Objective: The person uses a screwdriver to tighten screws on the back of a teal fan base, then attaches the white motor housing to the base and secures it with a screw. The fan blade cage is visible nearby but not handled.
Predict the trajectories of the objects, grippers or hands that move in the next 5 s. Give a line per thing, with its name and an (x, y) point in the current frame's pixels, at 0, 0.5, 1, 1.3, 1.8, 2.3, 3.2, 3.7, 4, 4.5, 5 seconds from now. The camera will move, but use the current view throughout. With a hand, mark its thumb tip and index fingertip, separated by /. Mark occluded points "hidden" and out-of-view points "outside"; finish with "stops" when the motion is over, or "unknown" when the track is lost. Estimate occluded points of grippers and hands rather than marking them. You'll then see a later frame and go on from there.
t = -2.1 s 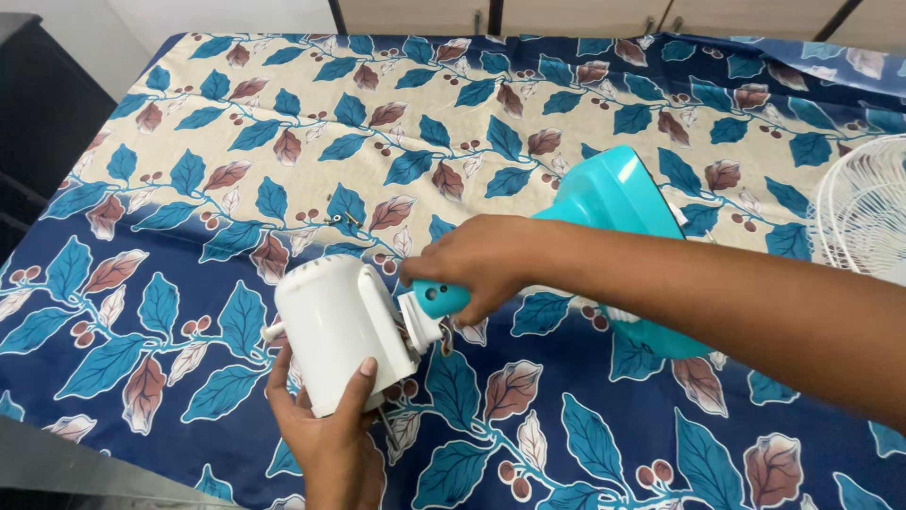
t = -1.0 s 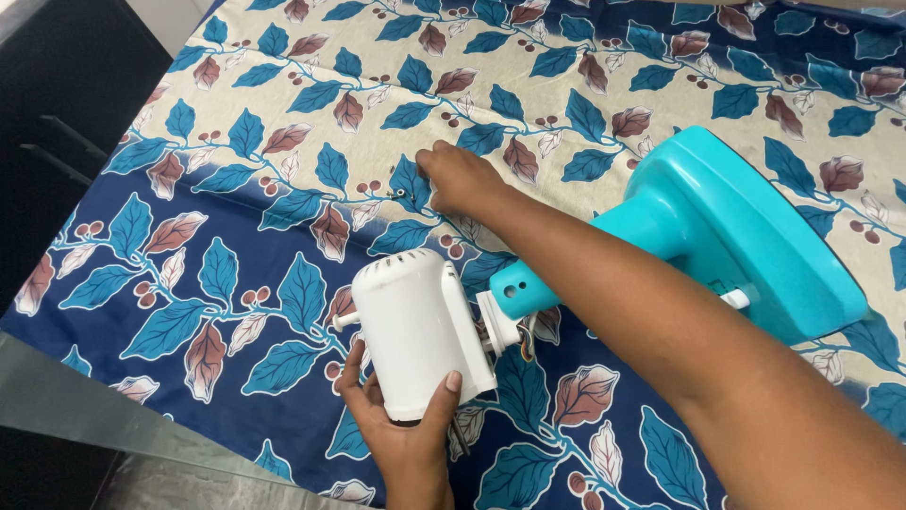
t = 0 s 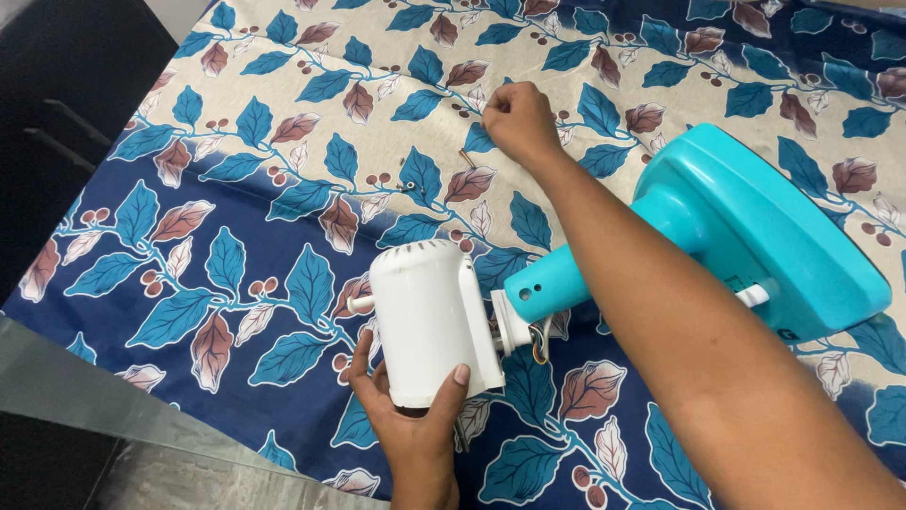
teal fan base: (711, 231) (711, 231) (711, 231) (711, 231) (711, 231) (720, 262) (750, 266) (781, 263) (830, 263) (833, 265) (826, 263)
white fan motor housing: (432, 322) (430, 322) (429, 323) (430, 325) (439, 338) (472, 331) (447, 326) (423, 334) (418, 348) (431, 328) (447, 328)
small metal screw: (466, 157) hidden hidden hidden hidden hidden hidden hidden (715, 136) (718, 139) (696, 144)
left hand: (466, 370)/(365, 332) (464, 372)/(364, 331) (462, 372)/(362, 334) (462, 373)/(363, 333) (470, 390)/(365, 336) (466, 386)/(422, 307) (468, 342)/(385, 251) (444, 352)/(417, 318) (434, 361)/(411, 332) (452, 346)/(410, 299) (473, 348)/(442, 303)
right hand: (488, 115)/(490, 121) (458, 156)/(468, 142) (458, 150)/(463, 146) (459, 158)/(467, 143) (478, 172)/(472, 153) (568, 273)/(568, 261) (585, 255)/(599, 241) (626, 202)/(640, 198) (703, 156)/(709, 162) (708, 154)/(713, 162) (698, 156)/(703, 162)

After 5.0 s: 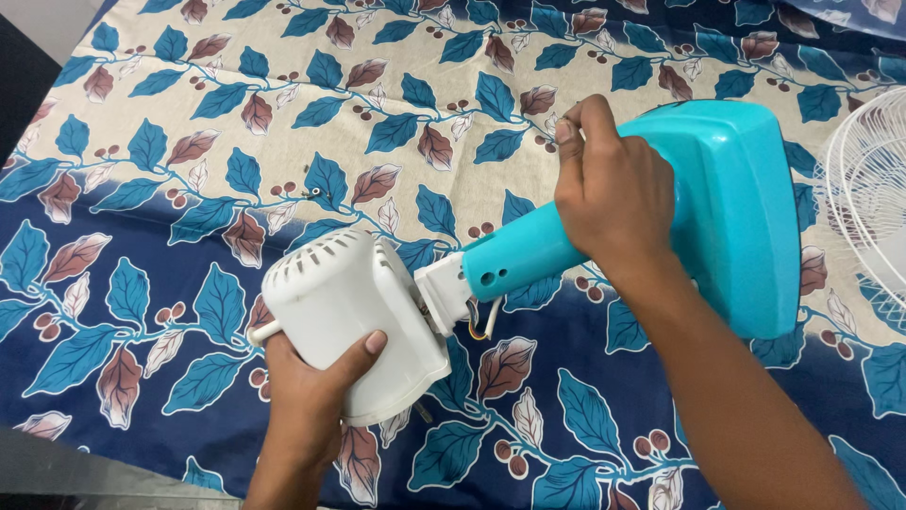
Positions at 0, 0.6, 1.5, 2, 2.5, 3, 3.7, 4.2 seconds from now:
teal fan base: (684, 213) (656, 207) (635, 199) (635, 199) (635, 199) (635, 199) (637, 182) (692, 167)
white fan motor housing: (355, 324) (380, 329) (374, 336) (375, 335) (376, 336) (378, 335) (374, 338) (318, 289)
small metal screw: (556, 116) (531, 125) (468, 271) (467, 276) hidden hidden hidden hidden
left hand: (379, 340)/(353, 301) (397, 335)/(375, 305) (399, 345)/(352, 308) (400, 347)/(354, 311) (402, 347)/(354, 310) (404, 347)/(358, 313) (401, 348)/(358, 313) (373, 322)/(301, 268)
right hand: (562, 128)/(572, 133) (532, 125)/(538, 139) (477, 276)/(469, 258) (478, 281)/(467, 266) (475, 289)/(469, 279) (466, 310)/(473, 285) (479, 286)/(474, 247) (458, 226)/(436, 170)

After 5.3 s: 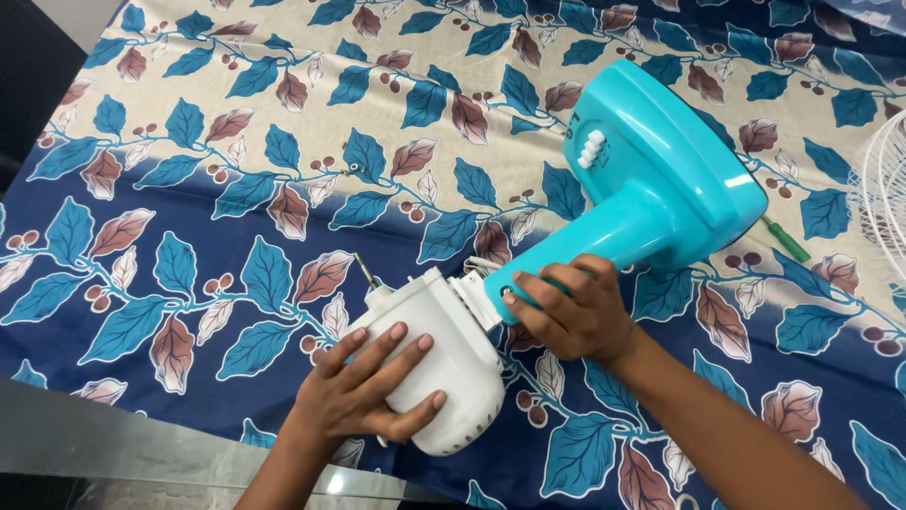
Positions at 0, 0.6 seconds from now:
left hand: (425, 374)/(437, 394) (396, 384)/(387, 362)

